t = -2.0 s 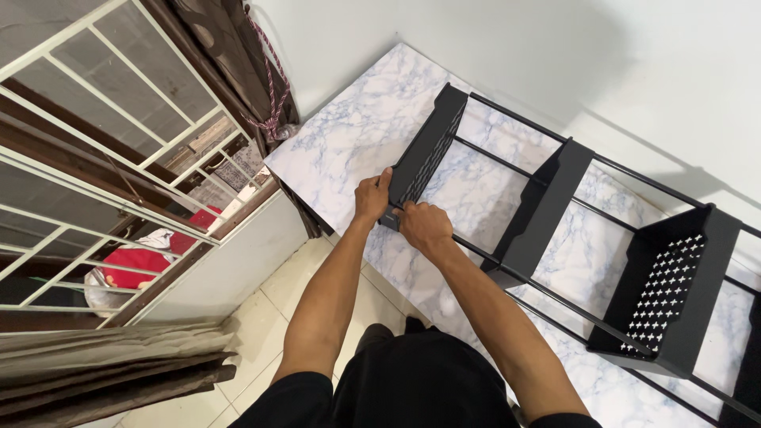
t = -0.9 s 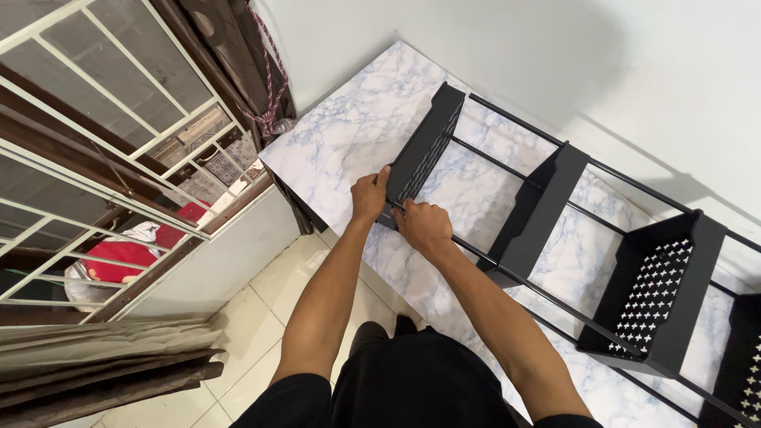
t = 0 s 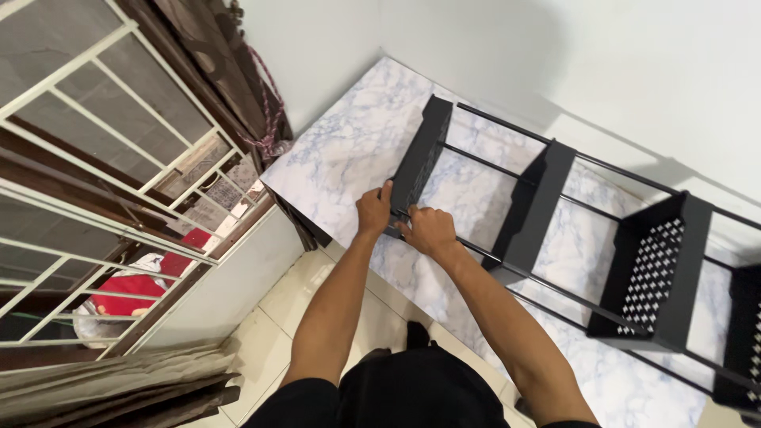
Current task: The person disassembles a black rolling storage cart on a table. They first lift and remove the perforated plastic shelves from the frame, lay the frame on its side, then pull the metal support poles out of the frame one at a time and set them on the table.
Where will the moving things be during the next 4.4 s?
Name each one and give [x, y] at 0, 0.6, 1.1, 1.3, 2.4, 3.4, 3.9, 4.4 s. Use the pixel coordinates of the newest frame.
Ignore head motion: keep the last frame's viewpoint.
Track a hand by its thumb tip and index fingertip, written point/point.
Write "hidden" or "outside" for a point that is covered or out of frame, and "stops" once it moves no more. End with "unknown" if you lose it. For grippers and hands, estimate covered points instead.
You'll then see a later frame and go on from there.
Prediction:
black perforated plastic shelf tray: [419, 163] [424, 167] [425, 161] [422, 162] [436, 127] [437, 111] stops
black rolling cart frame: [618, 259] [639, 266] [651, 271] [662, 273] [667, 212] [655, 198] stops
left hand: [388, 182]/[387, 201] [393, 197]/[391, 207] [400, 181]/[393, 166] [405, 157]/[388, 131] [444, 73]/[424, 70] [419, 88]/[414, 106] [417, 89]/[412, 113] [420, 90]/[413, 115]
right hand: [398, 227]/[413, 217] [464, 247]/[484, 252] [482, 210]/[500, 219] [492, 180]/[510, 201] [531, 89]/[538, 104] [511, 85]/[519, 73] [431, 130]/[442, 127] [427, 132]/[443, 133]

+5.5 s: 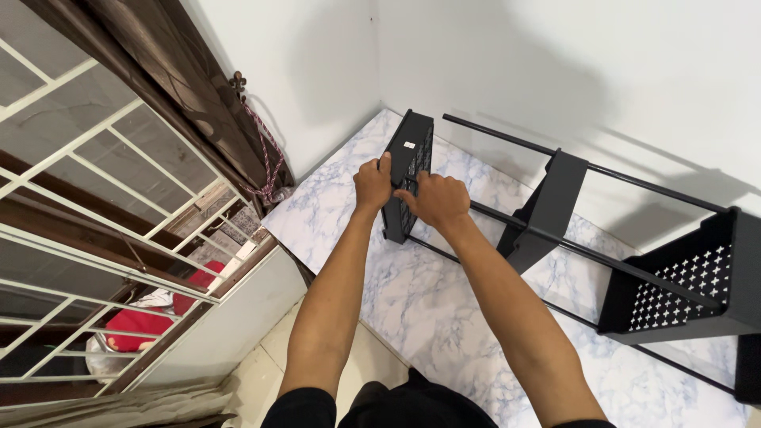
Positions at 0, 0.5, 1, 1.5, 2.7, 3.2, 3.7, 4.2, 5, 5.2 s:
black perforated plastic shelf tray: [408, 166] [384, 178] [360, 178] [342, 201] [304, 248] [303, 255] [333, 211] [351, 179] [347, 171] [352, 169]
black rolling cart frame: [624, 262] [623, 264] [613, 279] [628, 263] stops
left hand: [386, 154]/[385, 174] [361, 161]/[365, 181] [346, 169]/[344, 187] [312, 209]/[302, 224] [251, 266]/[241, 233] [256, 264]/[253, 238] [278, 241]/[278, 224] [299, 188]/[305, 193] [302, 177]/[299, 177] [300, 173]/[299, 172]
right hand: [396, 194]/[426, 188] [404, 184]/[426, 188] [392, 187]/[409, 183] [369, 229]/[375, 247] [326, 301]/[337, 257] [316, 294]/[327, 265] [341, 244]/[353, 229] [344, 221]/[372, 198] [338, 208]/[355, 191] [341, 206]/[357, 191]

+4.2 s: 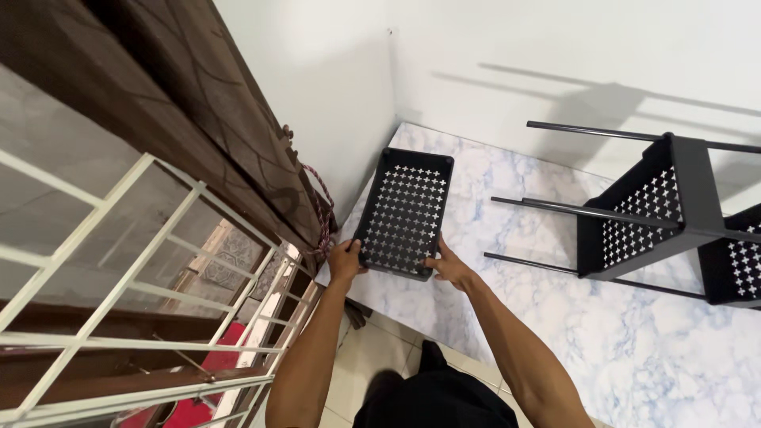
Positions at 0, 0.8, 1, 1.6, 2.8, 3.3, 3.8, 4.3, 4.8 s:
black perforated plastic shelf tray: [405, 213] [390, 204] [393, 200] [395, 198] stops
left hand: [360, 240]/[363, 242] [348, 223]/[341, 223] [345, 219]/[340, 218] [349, 223]/[346, 218] [387, 219]/[365, 205] [517, 222]/[507, 200] [545, 244]/[535, 231] [537, 274]/[530, 268] [538, 299]/[532, 294]
right hand: [422, 264]/[437, 229] [400, 247]/[407, 223] [401, 244]/[408, 222] [402, 240]/[412, 222] [458, 230]/[458, 231] [619, 240]/[624, 251] [668, 216]/[685, 195] [649, 249]/[672, 208] [639, 255]/[657, 219]

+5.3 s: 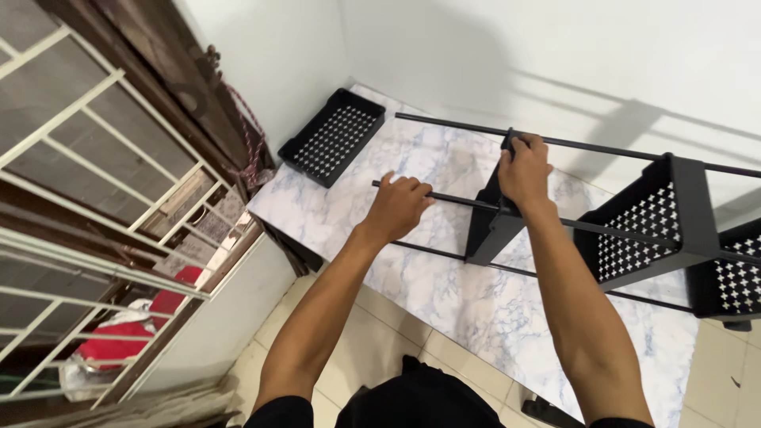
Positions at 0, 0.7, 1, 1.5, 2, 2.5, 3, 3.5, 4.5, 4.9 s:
black rolling cart frame: [606, 218] [612, 201] [592, 213] [581, 203] [562, 201] [561, 196] [564, 201] stops
left hand: [430, 201]/[428, 194] [502, 166]/[489, 162] [503, 150]/[493, 155] [491, 143]/[487, 152] [467, 149]/[463, 158] [468, 168]/[462, 167] [376, 215]/[365, 212] [379, 208]/[376, 206] [381, 217]/[374, 209] [383, 213]/[379, 206]
right hand: [503, 153]/[512, 141] [565, 148]/[562, 135] [578, 134]/[578, 131] [569, 125]/[567, 129] [549, 129]/[543, 132] [544, 135]/[536, 135] [447, 168]/[445, 162] [405, 214]/[408, 205] [407, 217]/[413, 208] [413, 223]/[419, 209]

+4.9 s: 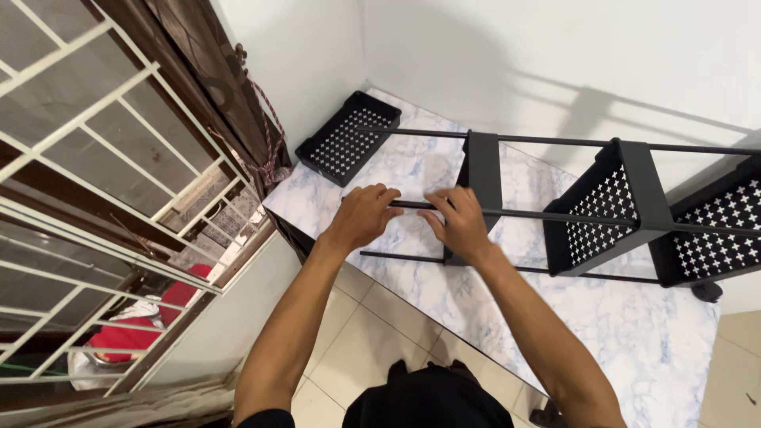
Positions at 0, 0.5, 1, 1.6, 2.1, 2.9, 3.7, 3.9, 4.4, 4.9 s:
black rolling cart frame: [579, 208] [585, 208] [593, 214] [592, 234] [590, 249] stops
left hand: [397, 206]/[393, 199] [401, 213]/[399, 209] [403, 220]/[400, 224] [410, 263]/[400, 255] [405, 267]/[396, 269] [404, 274]/[402, 262] [404, 272]/[400, 260] [399, 266]/[397, 263] stops
right hand: [427, 216]/[432, 202] [450, 211]/[447, 198] [450, 215]/[445, 215] [447, 243]/[445, 244] [446, 251]/[446, 251] [447, 251]/[445, 242] [440, 243]/[444, 241] stops

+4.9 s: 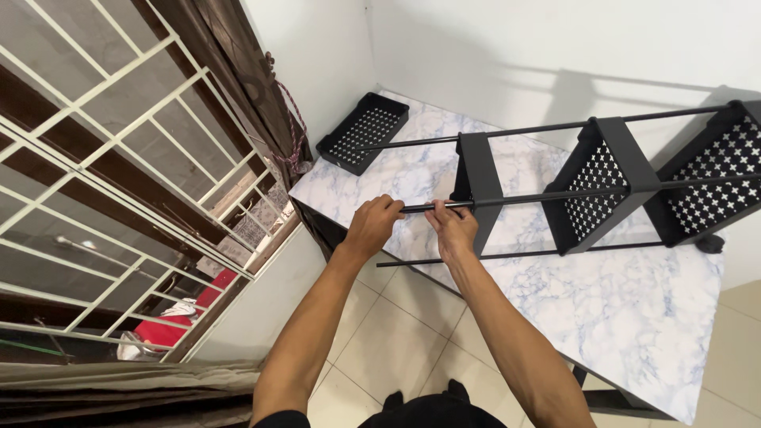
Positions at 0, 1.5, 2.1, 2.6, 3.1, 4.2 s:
right hand: [439, 202]/[445, 202] [428, 216]/[422, 204] [428, 214]/[422, 203] [425, 216]/[423, 201] [428, 217]/[426, 207] [446, 205]/[451, 201]

